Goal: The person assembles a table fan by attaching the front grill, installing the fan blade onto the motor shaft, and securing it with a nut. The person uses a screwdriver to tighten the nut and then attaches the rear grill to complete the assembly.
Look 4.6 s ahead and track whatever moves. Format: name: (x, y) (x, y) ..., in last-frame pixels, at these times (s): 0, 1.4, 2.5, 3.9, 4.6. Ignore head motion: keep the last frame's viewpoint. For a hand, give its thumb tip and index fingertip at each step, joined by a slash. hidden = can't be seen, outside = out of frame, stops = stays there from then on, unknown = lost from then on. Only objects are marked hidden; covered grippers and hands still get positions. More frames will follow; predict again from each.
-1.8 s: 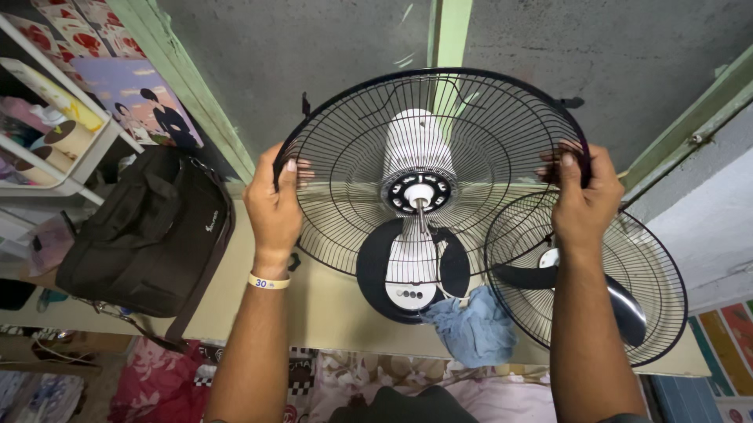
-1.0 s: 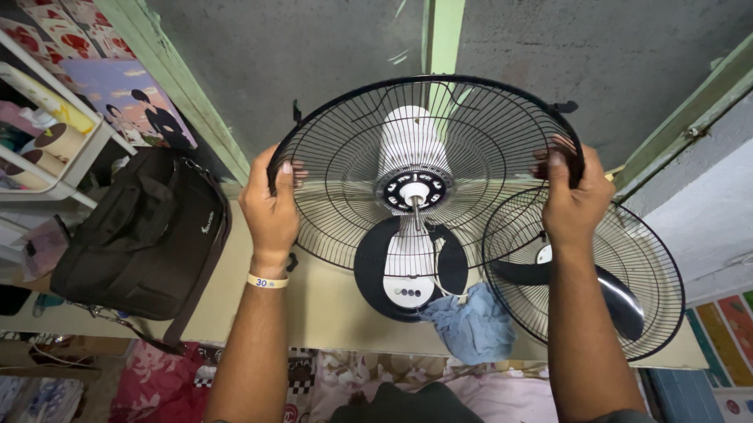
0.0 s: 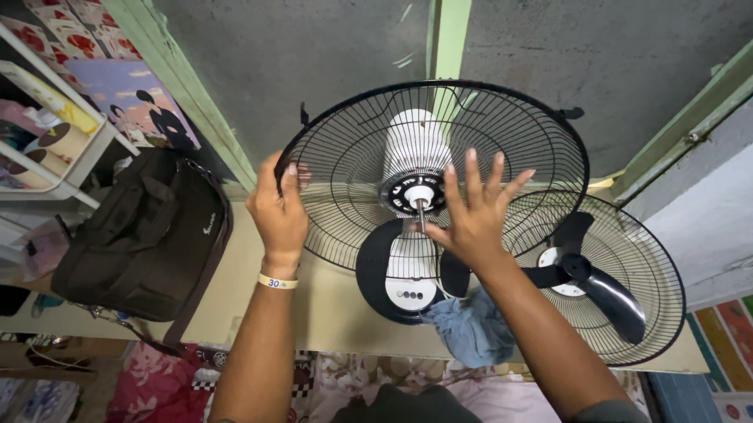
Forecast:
black wire rear fan grill with clips: (429, 181) (429, 180) (423, 182) (411, 180) (404, 186)
black plastic lock nut ring: (289, 264) (289, 264) (289, 264) (279, 267) (250, 274)
left hand: (291, 166)/(288, 151) (413, 215)/(416, 175) (317, 241)/(293, 220) (275, 274)/(259, 263) (252, 281)/(212, 267)
right hand: (412, 229)/(447, 166) (412, 210)/(443, 162) (401, 222)/(432, 167) (418, 214)/(440, 177) (395, 222)/(427, 165)

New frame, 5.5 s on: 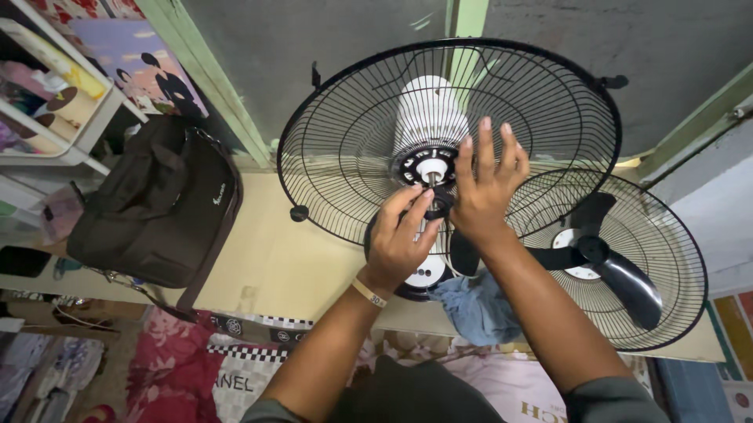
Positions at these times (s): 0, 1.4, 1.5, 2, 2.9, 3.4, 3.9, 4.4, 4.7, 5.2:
black plastic lock nut ring: (437, 204) (435, 173) stops
left hand: (438, 215)/(428, 191) (428, 190)/(432, 167) (428, 190)/(432, 167) (426, 192)/(429, 178) (425, 188)/(429, 177) (424, 184)/(428, 172) stops
right hand: (451, 173)/(466, 137) (431, 189)/(442, 158) (430, 188)/(441, 157) (438, 195)/(447, 160) (440, 191)/(450, 164) stops

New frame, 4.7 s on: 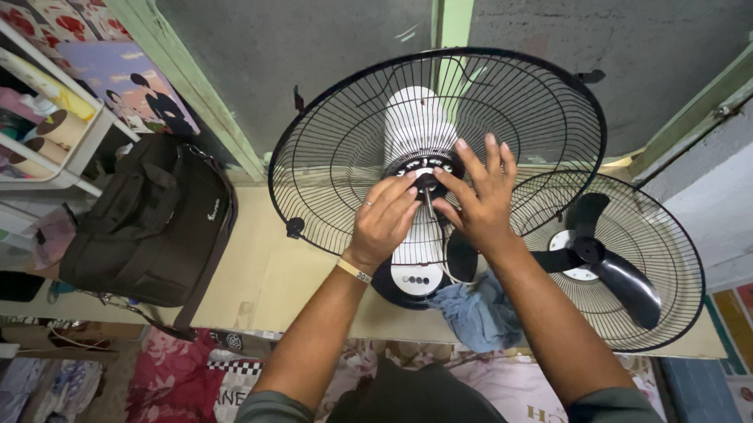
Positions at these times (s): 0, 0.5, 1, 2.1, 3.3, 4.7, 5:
left hand: (418, 200)/(412, 187) (417, 200)/(413, 183) (419, 199)/(420, 180) (418, 196)/(425, 181) (422, 197)/(421, 185) (423, 201)/(427, 183) (426, 196)/(428, 184)
right hand: (428, 200)/(437, 171) (428, 197)/(440, 172) (431, 199)/(444, 179) (431, 199)/(447, 180) (431, 201)/(448, 186) (432, 203)/(448, 191) (435, 198)/(445, 192)

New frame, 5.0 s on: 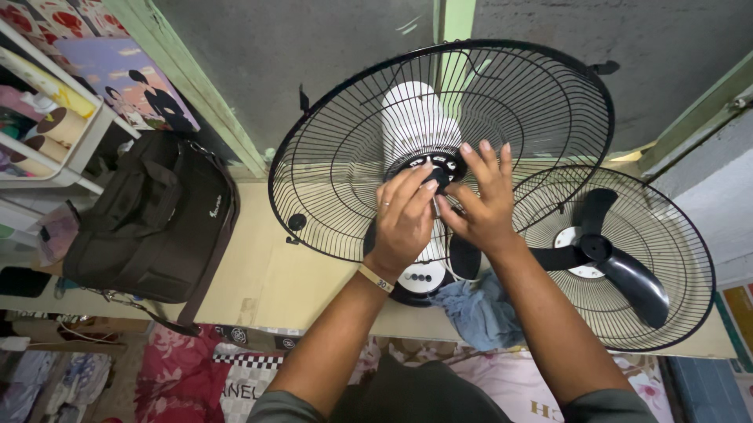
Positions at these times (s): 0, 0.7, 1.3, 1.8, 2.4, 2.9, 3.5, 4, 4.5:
left hand: (429, 194)/(431, 183) (434, 199)/(438, 185) (432, 195)/(437, 184) (424, 211)/(419, 186) (414, 212)/(403, 181) (374, 196)/(371, 179) (357, 94)/(363, 55) (350, 89)/(353, 76) (348, 96)/(352, 76)
right hand: (439, 195)/(449, 189) (440, 206)/(443, 196) (441, 197)/(442, 171) (441, 197)/(451, 178) (441, 199)/(454, 189) (434, 198)/(453, 171) (439, 192)/(454, 177) (427, 197)/(453, 171) (420, 198)/(440, 173)

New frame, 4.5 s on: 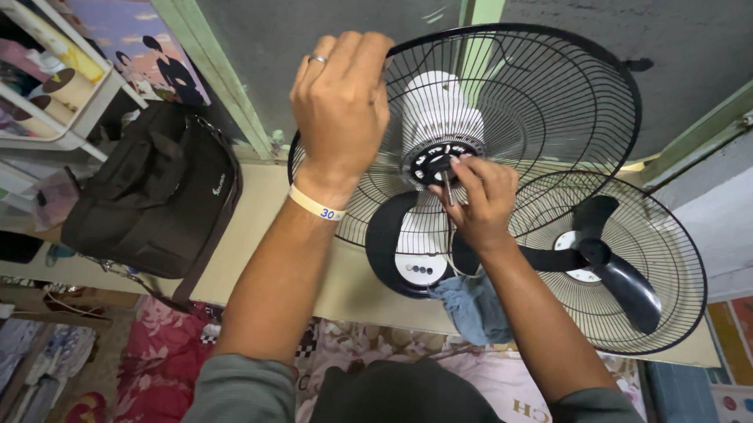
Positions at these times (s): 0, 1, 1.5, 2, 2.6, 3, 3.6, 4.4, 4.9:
right hand: (431, 187)/(455, 162) (421, 183)/(464, 171) (426, 184)/(453, 162) (425, 188)/(465, 174) (432, 191)/(428, 169) (428, 185)/(448, 163) (444, 194)/(435, 167) (428, 190)/(457, 163) (426, 186)/(444, 161)

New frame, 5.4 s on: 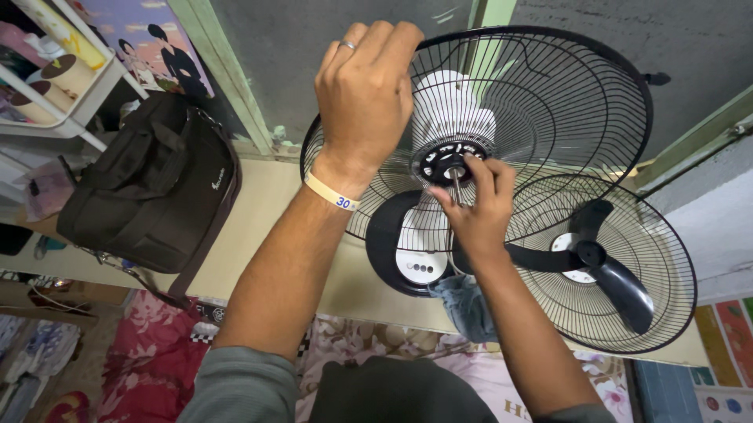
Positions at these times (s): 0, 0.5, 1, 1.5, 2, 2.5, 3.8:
right hand: (429, 190)/(469, 157) (445, 186)/(452, 162) (433, 185)/(469, 161) (454, 196)/(445, 165) (436, 184)/(462, 158) (450, 193)/(456, 163) (457, 211)/(444, 168)

